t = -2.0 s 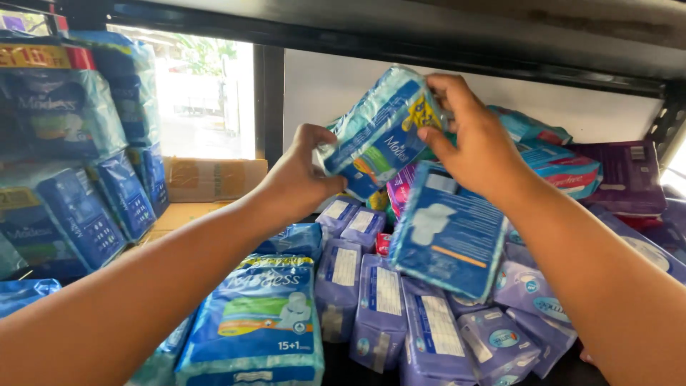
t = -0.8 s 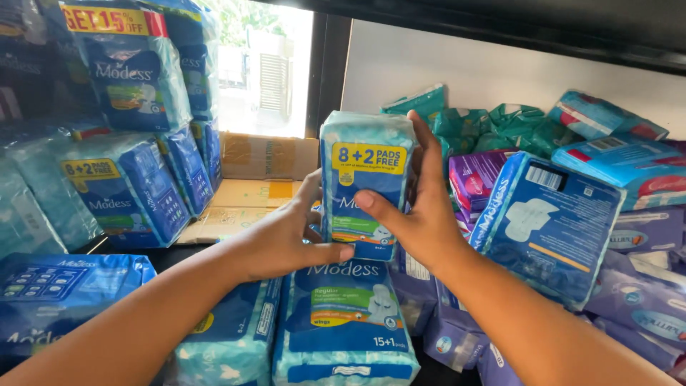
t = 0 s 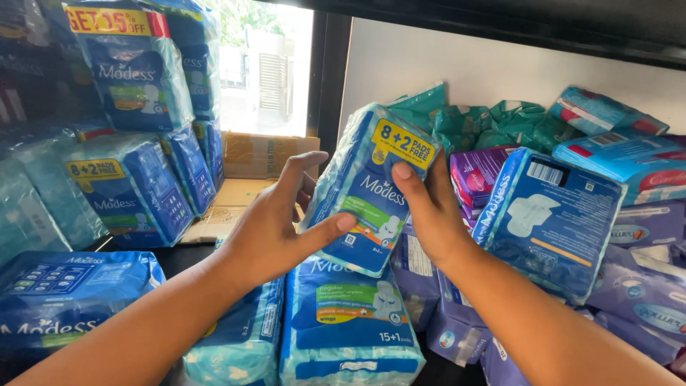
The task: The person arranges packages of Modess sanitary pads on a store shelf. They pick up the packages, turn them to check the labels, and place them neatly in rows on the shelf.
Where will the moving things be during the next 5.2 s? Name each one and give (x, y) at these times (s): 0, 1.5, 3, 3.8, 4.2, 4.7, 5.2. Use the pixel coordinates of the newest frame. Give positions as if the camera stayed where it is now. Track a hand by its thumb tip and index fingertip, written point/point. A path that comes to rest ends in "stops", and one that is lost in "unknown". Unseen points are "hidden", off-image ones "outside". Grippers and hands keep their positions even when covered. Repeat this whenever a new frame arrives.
narrow blue Modess 8+2 pack: (372, 190) (321, 185) (240, 248) (198, 211) stops
left hand: (352, 226)/(321, 156) (277, 172)/(237, 83) outside/(124, 287) (241, 380)/(250, 297) (338, 275)/(346, 232) (346, 232)/(365, 196) (344, 230)/(356, 211)
right hand: (401, 167)/(409, 134) (318, 179)/(320, 107) (183, 197)/(201, 218) (296, 168)/(310, 181) (376, 207)/(384, 196) (398, 243)/(389, 208) (400, 243)/(403, 219)

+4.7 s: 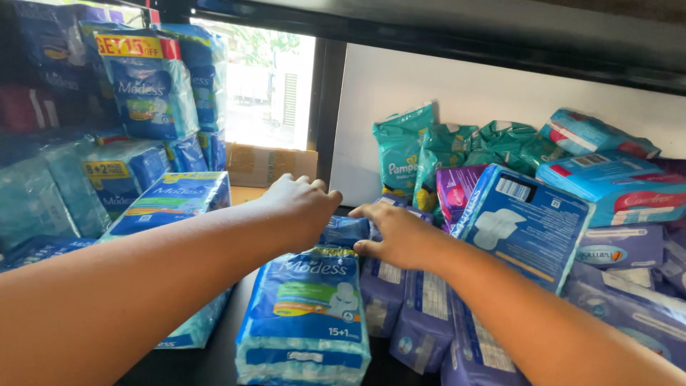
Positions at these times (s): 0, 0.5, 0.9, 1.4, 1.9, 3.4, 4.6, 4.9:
large blue Modess 15+1 pack: (522, 227) (522, 227) (522, 227) (522, 227) (532, 235) (523, 262) (516, 224) (432, 236)
left hand: (306, 236)/(328, 203) (308, 235)/(324, 218) (313, 237)/(327, 211) (418, 247)/(428, 211) (541, 248)/(523, 156) (498, 318)/(492, 251) (463, 267)/(451, 194) (382, 304)/(362, 208)
right hand: (356, 249)/(352, 216) (360, 250)/(364, 227) (364, 253)/(368, 229) (454, 229)/(458, 201) (594, 233)/(629, 185) (579, 338)/(676, 303) (554, 343)/(622, 314) (481, 364)/(534, 273)

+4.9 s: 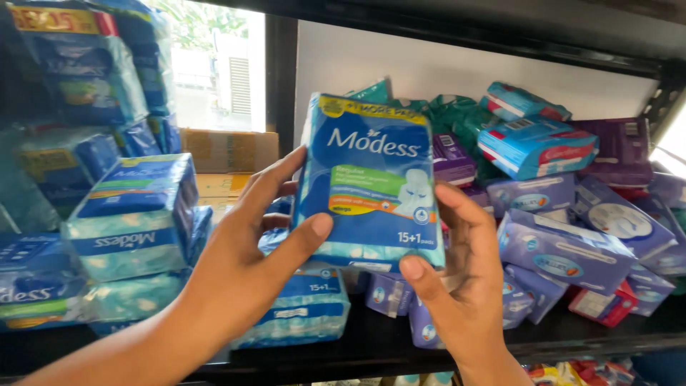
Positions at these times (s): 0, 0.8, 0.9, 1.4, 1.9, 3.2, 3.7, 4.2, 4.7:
large blue Modess 15+1 pack: (370, 182) (268, 233) (257, 226) stops
small blue Modess pack: (296, 191) (296, 191) (296, 191) (296, 191) (296, 191) (314, 131) (384, 185) (416, 217) (443, 231)
left hand: (326, 224)/(305, 155) (230, 281)/(213, 210) (233, 276)/(215, 206) (288, 165)/(274, 142) (298, 160)/(272, 168) (281, 139)/(281, 116) (351, 220)/(366, 140) (375, 236)/(398, 168) (407, 251)/(420, 150)
right hand: (404, 259)/(441, 191) (294, 271)/(309, 221) (303, 259)/(312, 219) (317, 182)/(325, 162) (301, 206)/(296, 173) (331, 148)/(342, 109) (402, 207)/(428, 155) (413, 267)/(455, 180) (471, 255)/(474, 213)

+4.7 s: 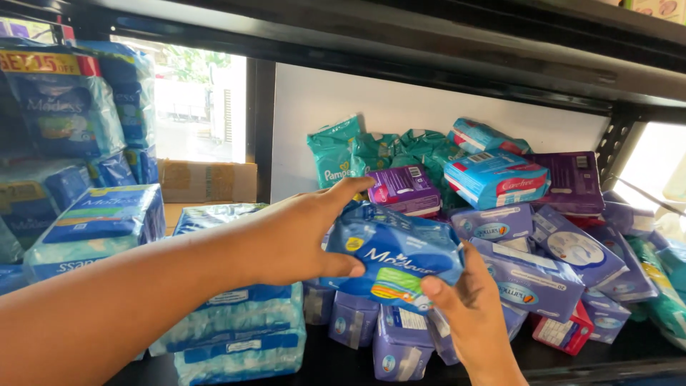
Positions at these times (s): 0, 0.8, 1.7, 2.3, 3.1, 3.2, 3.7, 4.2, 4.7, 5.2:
small blue Modess pack: (394, 257) (404, 232) (400, 243) (413, 247) (428, 271) (424, 273) (430, 251) (452, 241) (453, 226) (326, 195)
left hand: (359, 277)/(376, 179) (403, 285)/(402, 160) (362, 281)/(369, 190) (375, 284)/(380, 206) (365, 289)/(398, 211) (361, 277)/(391, 210) (354, 259)/(376, 228) (406, 263)/(419, 185) (406, 216)/(394, 177) (254, 208)/(244, 146)
right hand: (428, 281)/(435, 239) (442, 276)/(441, 244) (458, 285)/(473, 240) (436, 319)/(505, 236) (449, 315)/(490, 280) (442, 324)/(474, 283) (428, 307)/(475, 282) (537, 271)/(489, 244) (478, 255)/(499, 198) (361, 203)/(373, 153)

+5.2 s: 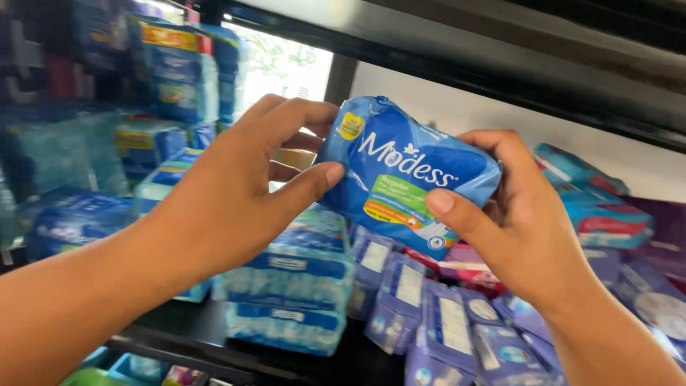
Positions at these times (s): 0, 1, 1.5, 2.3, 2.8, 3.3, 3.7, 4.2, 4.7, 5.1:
small blue Modess pack: (407, 177) (182, 117) (146, 163) (144, 207) (146, 189) (148, 172) (140, 175) (135, 184) (134, 201) (132, 199)
left hand: (336, 176)/(339, 117) outside outside (51, 247)/outside (54, 226)/outside (73, 193)/(17, 137) (66, 192)/(25, 151) (55, 209)/(28, 161) (56, 213)/(40, 178) (40, 202)/(24, 160)
right hand: (437, 195)/(456, 150) (110, 121)/(146, 67) (57, 162)/(104, 118) (51, 201)/(97, 155) (75, 172)/(97, 133) (111, 158)/(126, 120) (94, 159)/(121, 128) (99, 180)/(118, 151) (112, 205)/(122, 186) (105, 197)/(108, 180)

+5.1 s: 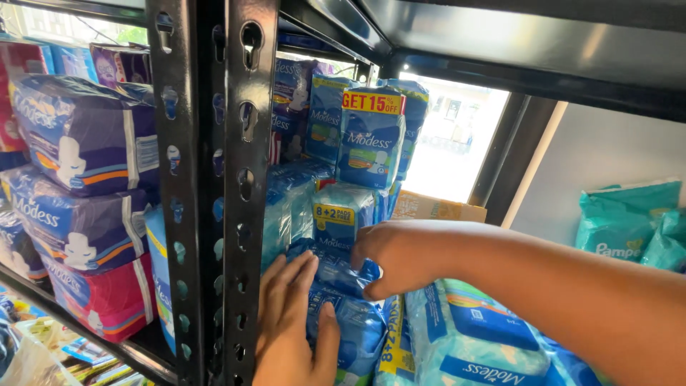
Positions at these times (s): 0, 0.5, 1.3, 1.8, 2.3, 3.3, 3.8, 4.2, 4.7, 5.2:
small blue Modess pack: (334, 268) (319, 260) stops
small blue Modess pack: (352, 338) (324, 332) (313, 340) (309, 323) (311, 327) (292, 322) stops
left hand: (324, 310)/(310, 260) (356, 383)/(345, 352) outside/(316, 356) outside/(313, 342) outside/(313, 349) outside outside outside outside unknown
right hand: (371, 298)/(356, 269) (382, 375)/(355, 305) (352, 363)/(348, 333) (344, 359)/(344, 329) (348, 362)/(337, 330) outside outside outside outside unknown

